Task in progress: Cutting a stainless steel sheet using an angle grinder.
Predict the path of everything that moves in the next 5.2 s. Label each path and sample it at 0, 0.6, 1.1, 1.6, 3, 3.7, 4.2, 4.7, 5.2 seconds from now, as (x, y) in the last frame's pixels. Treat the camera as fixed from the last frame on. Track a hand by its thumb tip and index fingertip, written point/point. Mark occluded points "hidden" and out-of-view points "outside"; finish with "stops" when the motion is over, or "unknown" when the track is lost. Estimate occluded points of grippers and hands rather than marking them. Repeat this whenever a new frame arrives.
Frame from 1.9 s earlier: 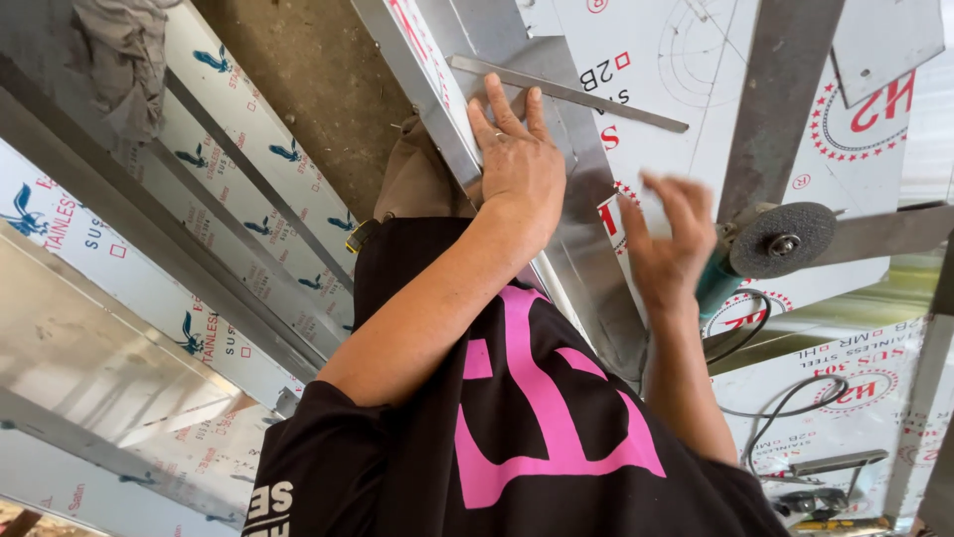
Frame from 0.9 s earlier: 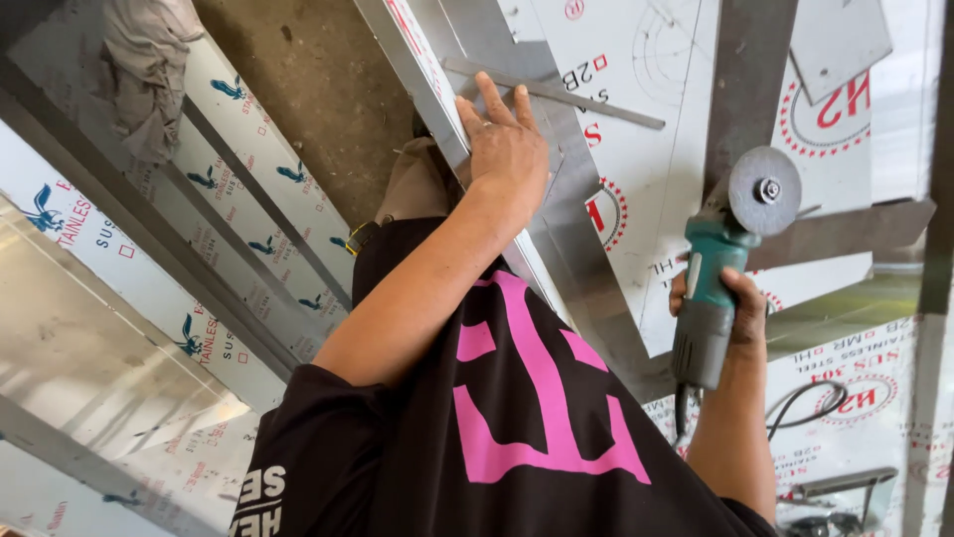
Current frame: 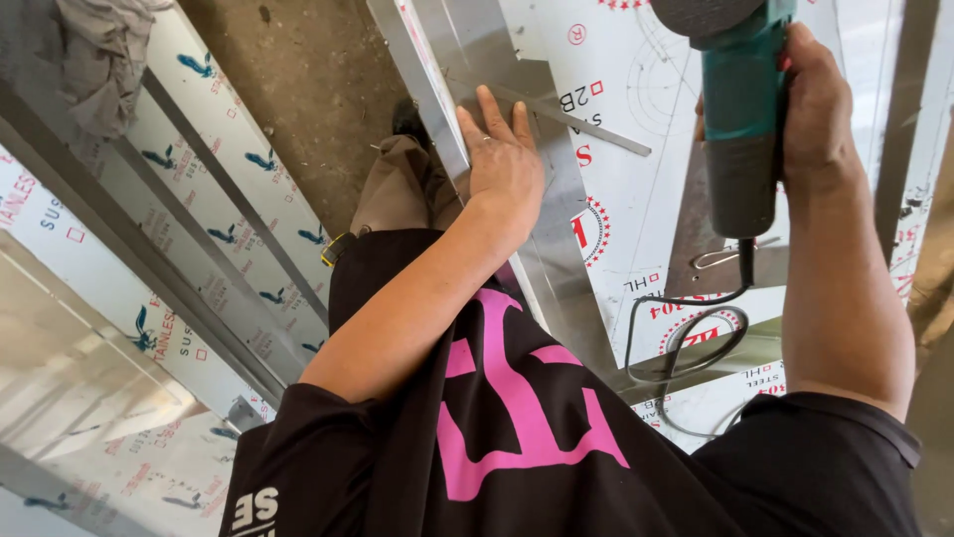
teal angle grinder: (741, 90) (705, 78) (697, 125) (693, 79) (632, 75) (625, 73) (619, 69) (609, 64) (596, 57)
left hand: (502, 181)/(514, 106) (495, 189)/(513, 111) (495, 188)/(515, 112) (505, 193)/(523, 127) (506, 181)/(522, 108) (508, 179)/(520, 106) stops
right hand: (814, 28)/(727, 75) (765, 16)/(681, 61) (771, 60)/(678, 98) (667, 96)/(667, 30) (621, 118)/(627, 44) (619, 118)/(630, 44) (608, 113)/(620, 38) (595, 108)/(609, 37) (582, 105)/(609, 42)

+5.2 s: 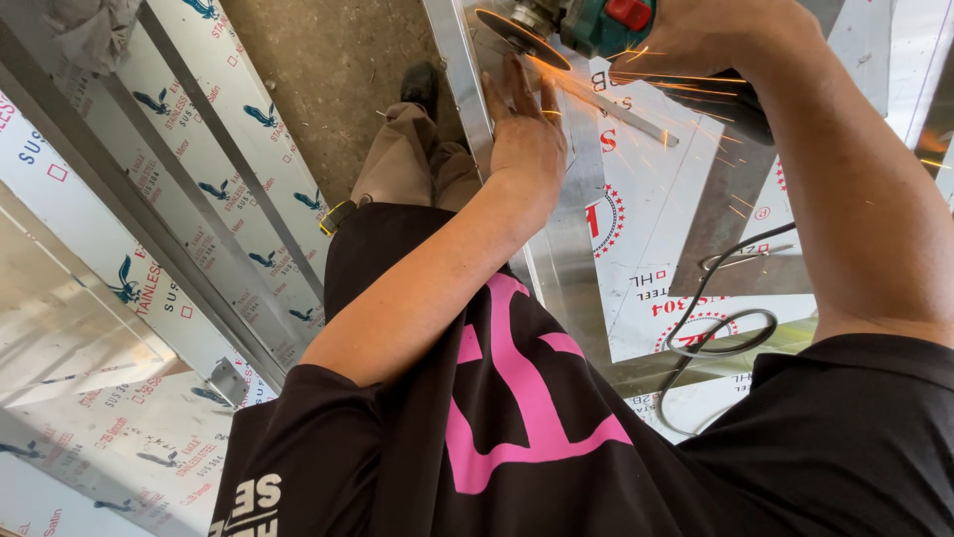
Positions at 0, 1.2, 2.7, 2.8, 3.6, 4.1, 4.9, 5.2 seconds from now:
teal angle grinder: (638, 33) (750, 150) (701, 357) (693, 356) (543, 208) (515, 144) (504, 93) (508, 95)
thin steel ruler: (581, 91) (592, 127) hidden outside outside outside outside outside
left hand: (531, 148)/(543, 75) (596, 189)/(576, 174) unknown
right hand: (615, 85)/(651, 19) (732, 138)/(729, 130) (692, 361)/(688, 343) (688, 356)/(686, 340) (568, 200)/(537, 189) (511, 95)/(497, 115) (530, 62)/(500, 74) (531, 60)/(502, 74)

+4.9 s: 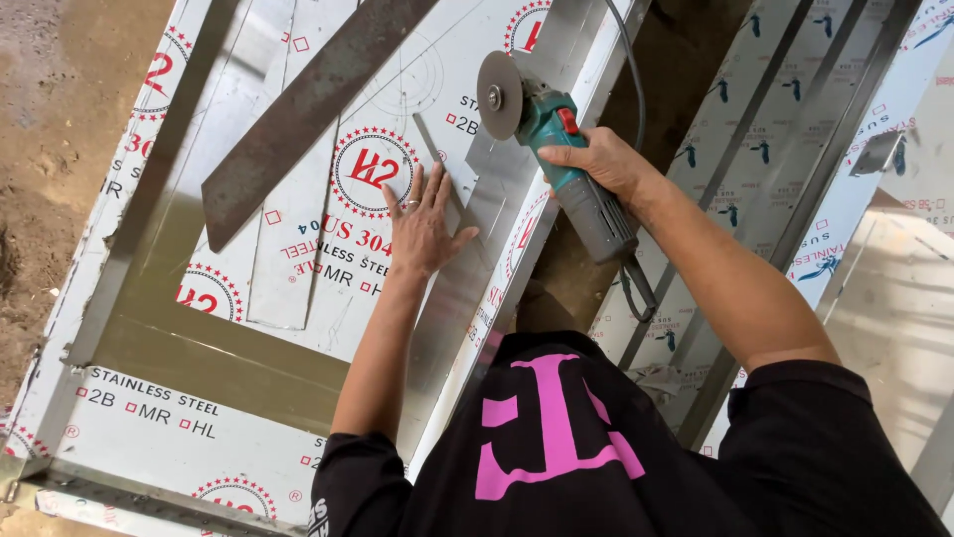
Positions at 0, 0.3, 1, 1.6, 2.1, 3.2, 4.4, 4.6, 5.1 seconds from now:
teal angle grinder: (560, 152) (561, 149) (579, 155) (584, 150) stops
thin steel ruler: (438, 161) (458, 160) (459, 161) (470, 151) (476, 132) (467, 156) (479, 137) (483, 143) (487, 146)
left hand: (474, 235)/(442, 175) (482, 225)/(455, 158) (485, 229)/(458, 163) (489, 228)/(465, 157) (497, 200)/(470, 130) (490, 215)/(473, 176) (511, 223)/(479, 149) stops
right hand: (545, 153)/(548, 162) (545, 154)/(547, 162) (575, 154)/(558, 164) (588, 150)/(563, 155) (592, 153)/(566, 156) stops

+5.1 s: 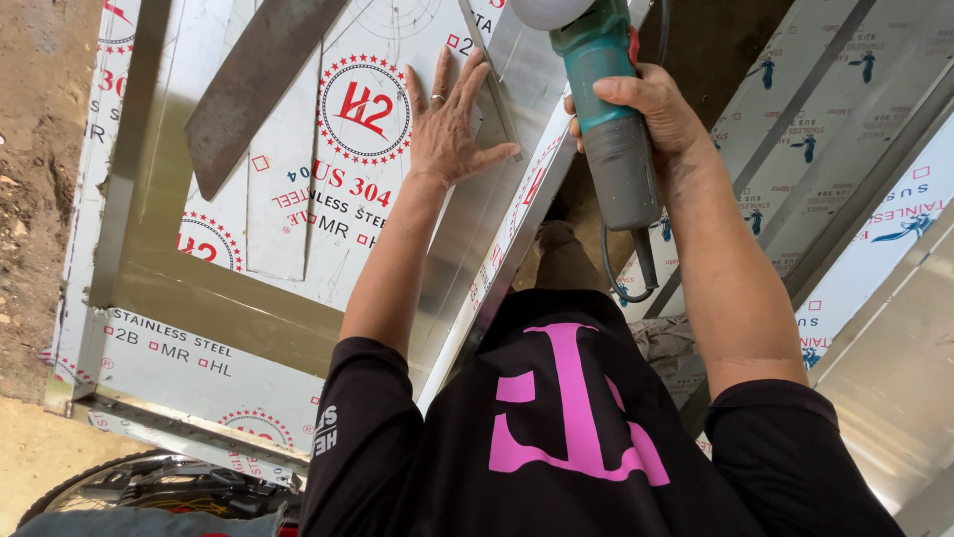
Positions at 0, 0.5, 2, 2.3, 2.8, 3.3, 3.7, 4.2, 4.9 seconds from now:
teal angle grinder: (602, 84) (600, 83) (604, 84) (601, 80) (603, 87) (608, 96) (615, 98) stops
right hand: (604, 89)/(577, 85) (600, 92)/(576, 82) (608, 91)/(578, 77) (606, 90)/(576, 75) (609, 90)/(578, 65) (626, 28)/(588, 79) (629, 29)/(593, 81) (624, 41)/(589, 88) (626, 39)/(593, 80)

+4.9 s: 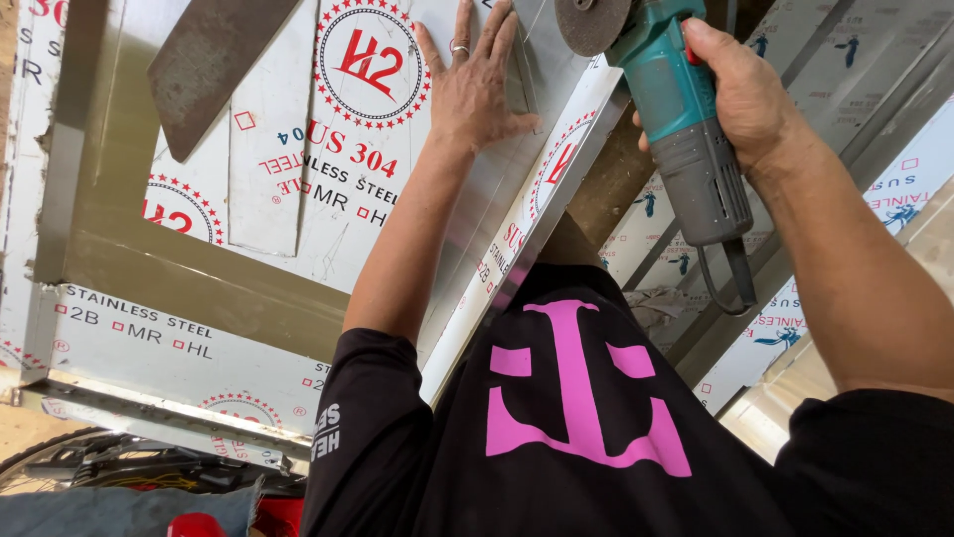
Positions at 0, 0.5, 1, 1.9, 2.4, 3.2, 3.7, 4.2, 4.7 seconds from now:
teal angle grinder: (674, 92) (668, 64) (688, 52) (676, 61) (679, 61) (626, 63) (674, 9) outside outside
thin steel ruler: (523, 57) (523, 57) (523, 57) (523, 57) (523, 57) (523, 57) (523, 57) outside outside
left hand: (533, 133)/(508, 15) (531, 132)/(505, 10) (529, 130)/(507, 8) (529, 133)/(507, 11) (529, 136)/(509, 8) (529, 129)/(507, 7) (526, 124)/(506, 4) (531, 127)/outside (497, 85)/(472, 72)
right hand: (700, 22)/(650, 62) outside/(651, 47) (678, 39)/(663, 23) (665, 58)/(659, 67) (670, 56)/(661, 45) (600, 57)/(618, 96) (645, 9)/(664, 37) outside outside

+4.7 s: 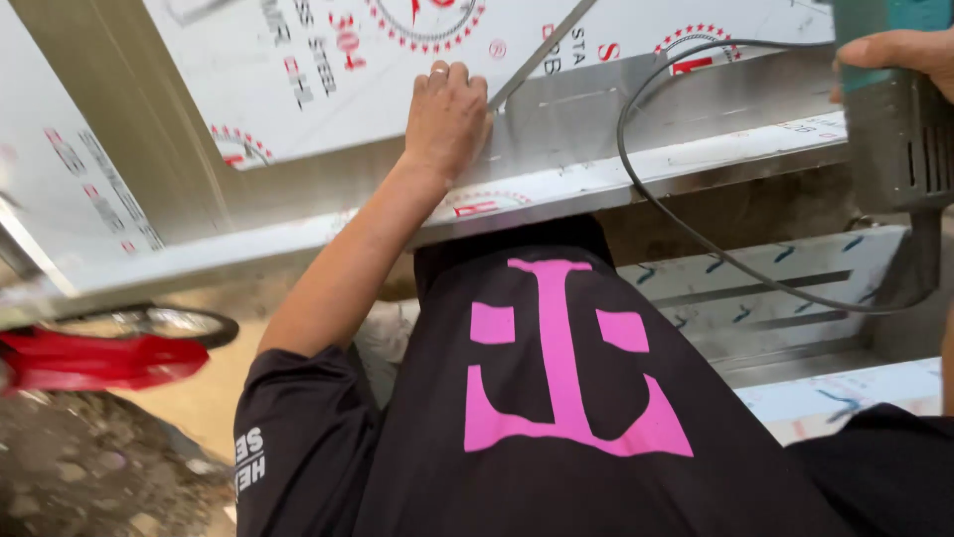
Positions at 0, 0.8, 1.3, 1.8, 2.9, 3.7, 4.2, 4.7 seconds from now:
teal angle grinder: (882, 37) outside outside outside outside outside outside outside
thin steel ruler: (546, 49) (567, 99) (567, 104) (573, 88) (564, 89) (560, 84) stops
left hand: (485, 123)/(478, 94) (579, 136)/(571, 137) (632, 106)/(547, 132) (635, 81)/(549, 124) (583, 66)/(526, 148) (572, 68)/(523, 150) stops
right hand: (841, 71)/(838, 75) outside outside outside outside outside outside outside

